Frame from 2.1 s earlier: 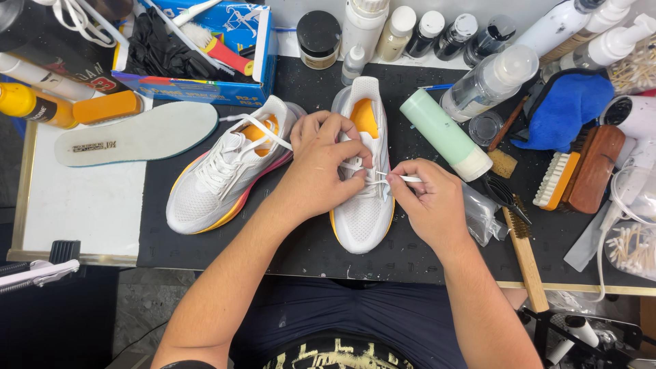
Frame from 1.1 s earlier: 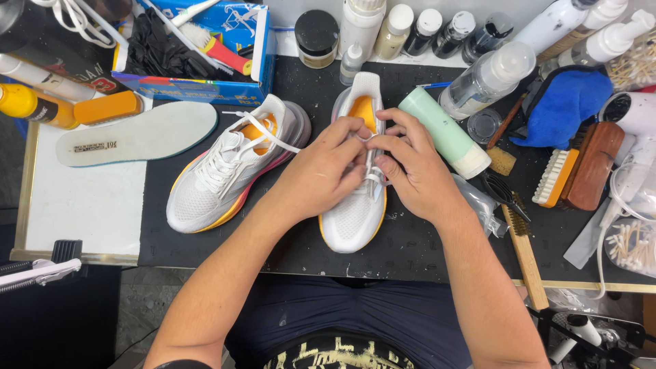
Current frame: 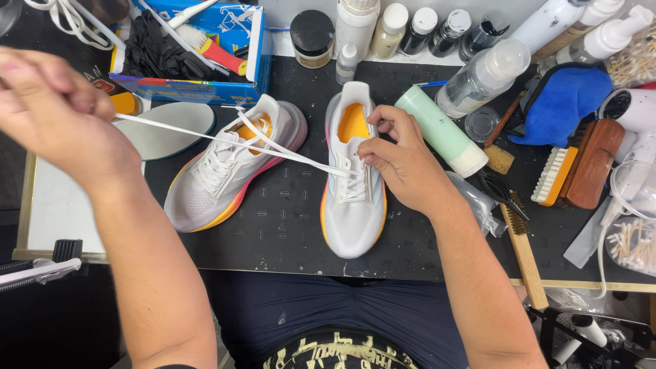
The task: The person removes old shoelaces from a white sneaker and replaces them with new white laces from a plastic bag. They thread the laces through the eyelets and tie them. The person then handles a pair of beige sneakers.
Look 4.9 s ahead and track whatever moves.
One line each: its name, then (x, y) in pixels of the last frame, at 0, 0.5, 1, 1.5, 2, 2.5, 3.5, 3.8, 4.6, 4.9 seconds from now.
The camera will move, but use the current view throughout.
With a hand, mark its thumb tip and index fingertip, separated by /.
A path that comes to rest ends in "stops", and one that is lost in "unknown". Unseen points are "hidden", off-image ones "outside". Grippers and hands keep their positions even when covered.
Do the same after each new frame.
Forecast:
white sneaker with orange insole: (354, 174) (356, 184) (364, 182) (365, 179) (364, 173) (369, 177) (367, 183) (366, 187) (366, 179) (366, 180)
white shoelace: (277, 154) (355, 178) (366, 183) (366, 183) (366, 183) (366, 183) (366, 183) (366, 183) (318, 169) (300, 178)
left hand: (24, 69)/(46, 79) (353, 151)/(356, 135) (386, 156)/(382, 148) (367, 166)/(367, 128) (379, 181)/(368, 138) (365, 184)/(365, 164) (353, 186)/(374, 128) (349, 211)/(368, 136) (255, 119)/(276, 132) (183, 101)/(210, 82)
right hand: (364, 163)/(363, 157) (362, 167)/(360, 140) (348, 215)/(399, 143) (350, 215)/(399, 142) (340, 207)/(406, 137) (385, 180)/(382, 134) (386, 203)/(372, 147) (377, 204)/(355, 156) (373, 197)/(371, 168) (377, 201)/(377, 191)

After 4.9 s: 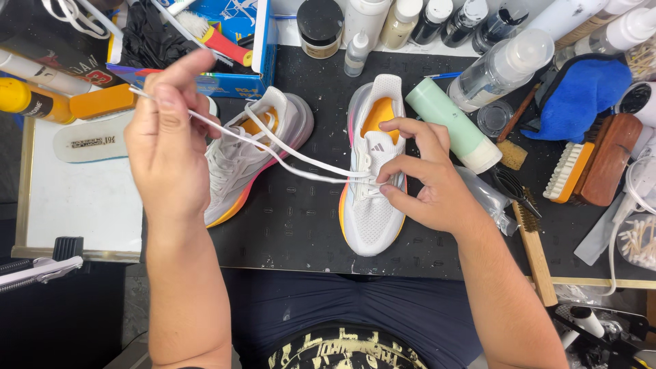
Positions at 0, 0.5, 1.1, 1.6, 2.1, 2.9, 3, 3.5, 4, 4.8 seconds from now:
white shoelace: (308, 172) (361, 175) (368, 174) (371, 173) (395, 154) (420, 161) (419, 167) (345, 176) (279, 185) (397, 180)
left hand: (180, 87)/(209, 65) (355, 168)/(351, 156) (364, 171)/(358, 163) (369, 167)/(372, 148) (368, 157)/(371, 147) (351, 159)/(349, 136) (337, 158)/(332, 138) (255, 114)/(237, 99) (184, 162)/(188, 143) (394, 171)/(391, 156)
right hand: (384, 194)/(384, 184) (378, 170)/(376, 158) (375, 167)/(376, 155) (376, 171)/(379, 160) (533, 116)/(530, 118) (615, 158)/(603, 163) (582, 154)/(577, 155) (261, 284)/(254, 276) (299, 111)/(291, 92) (404, 193)/(409, 154)

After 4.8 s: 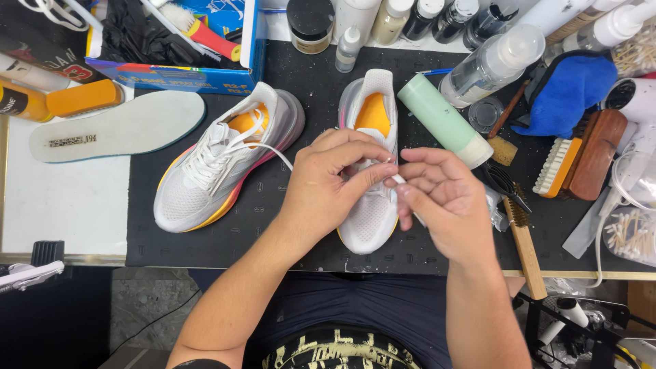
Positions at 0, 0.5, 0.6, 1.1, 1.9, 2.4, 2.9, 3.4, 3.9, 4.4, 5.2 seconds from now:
white sneaker with orange insole: (369, 174) (375, 170) (375, 170) (374, 169) (373, 170) (362, 170) (370, 173) (371, 174) (370, 179) (384, 169) (378, 174)
white shoelace: (394, 179) (390, 174) (390, 175) (385, 168) (380, 162) (355, 157) (316, 143) (328, 160) (352, 159) stops
clear inflated plastic bag: (495, 210) (495, 210) (495, 210) (495, 210) (495, 210) (495, 210) (495, 210) (495, 210) (495, 210) (495, 210) (504, 192)
left hand: (390, 171)/(388, 155) (381, 156)/(377, 147) (376, 167)/(376, 156) (373, 171)/(377, 160) (370, 163)/(367, 156) (315, 119)/(324, 119) (110, 50)/(124, 61) (299, 113)/(293, 96) (377, 154)/(385, 140) (364, 159)/(381, 139) (377, 177)/(381, 147)
right hand: (400, 192)/(405, 153) (408, 166)/(409, 151) (411, 166)/(408, 154) (402, 161)/(402, 171) (385, 160)/(387, 142) (387, 153)/(379, 150) (392, 152)/(386, 154) (395, 155)/(384, 143) (341, 230)/(401, 143) (367, 199)/(403, 121) (468, 211)/(496, 171)

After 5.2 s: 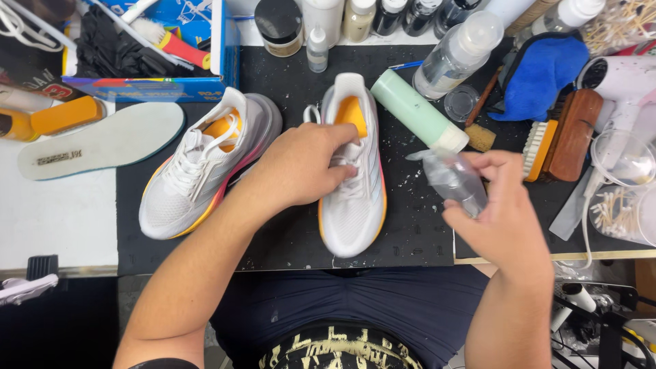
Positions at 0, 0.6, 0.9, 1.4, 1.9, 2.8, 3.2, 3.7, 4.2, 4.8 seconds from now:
white sneaker with orange insole: (352, 172) (323, 211) (326, 195) (322, 197) (322, 198) (322, 197) (321, 195) (323, 193) (335, 201) (337, 205)
clear inflated plastic bag: (453, 180) (370, 164) (367, 163) hidden hidden hidden hidden hidden hidden hidden
left hand: (349, 176)/(351, 146) (339, 198)/(350, 177) (345, 229)/(318, 161) (339, 227)/(308, 168) (341, 224)/(312, 167) (339, 228)/(308, 171) (339, 226)/(308, 170) (334, 217)/(314, 166) (339, 203)/(347, 173) (333, 204)/(339, 180)
right hand: (439, 203)/(462, 161) (363, 181)/(357, 150) (370, 178)/(370, 140) (350, 175)/(349, 171) (338, 193)/(340, 194) (344, 180)/(333, 184) (338, 176)/(347, 181) (349, 191)/(353, 152) (361, 218)/(362, 184) (368, 218)/(371, 186)

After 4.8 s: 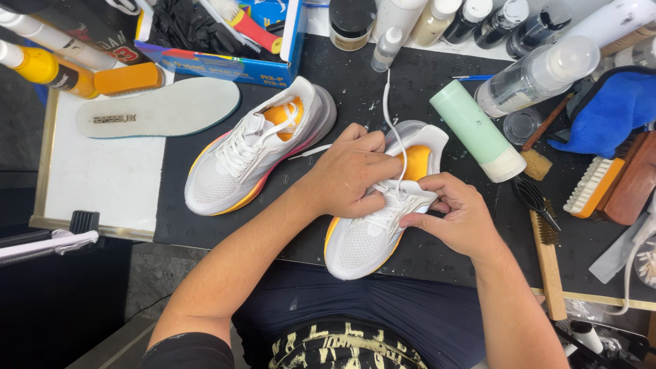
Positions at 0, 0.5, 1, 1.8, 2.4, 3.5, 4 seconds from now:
white sneaker with orange insole: (381, 205) (387, 215) (390, 211) (410, 211) (410, 211) (410, 202) (378, 210)
white sneaker with orange insole: (254, 150) (254, 150) (254, 150) (254, 150) (254, 150) (254, 150) (294, 136)
white shoelace: (395, 190) (395, 190) (395, 190) (416, 191) (441, 157) (403, 212) (403, 212)
left hand: (377, 203)/(387, 181) (385, 203)/(406, 171) (399, 188)/(384, 164) (402, 180)/(430, 162) (349, 123)/(355, 122) (283, 143)/(272, 97) (302, 179)/(262, 123)
right hand: (406, 222)/(414, 190) (406, 228)/(410, 201) (409, 193)/(418, 186) (419, 195)/(431, 154) (472, 167)/(475, 152) (426, 187)/(414, 166) (389, 184)/(406, 158)

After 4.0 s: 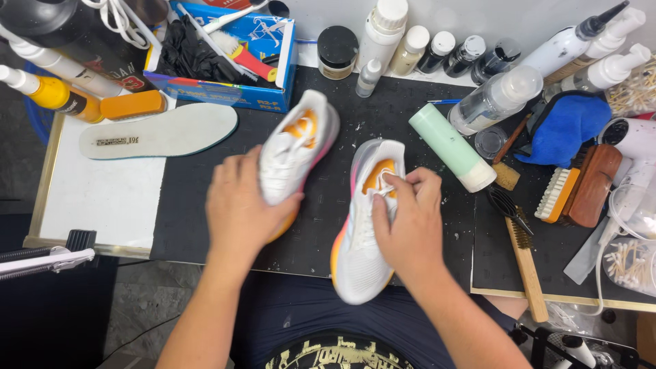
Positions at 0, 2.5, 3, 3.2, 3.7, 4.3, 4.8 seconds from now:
white sneaker with orange insole: (367, 220) outside outside outside outside hidden hidden
white sneaker with orange insole: (289, 159) outside outside outside outside hidden hidden
beige sneaker with brown stripes: hidden hidden hidden hidden hidden (347, 215) (366, 222)
beige sneaker with brown stripes: hidden hidden hidden hidden hidden (376, 162) (332, 137)
left hand: (295, 199)/(259, 149) (277, 196)/(275, 188) (359, 37)/outside outside outside (274, 159)/(299, 145) (325, 245)/(322, 237)

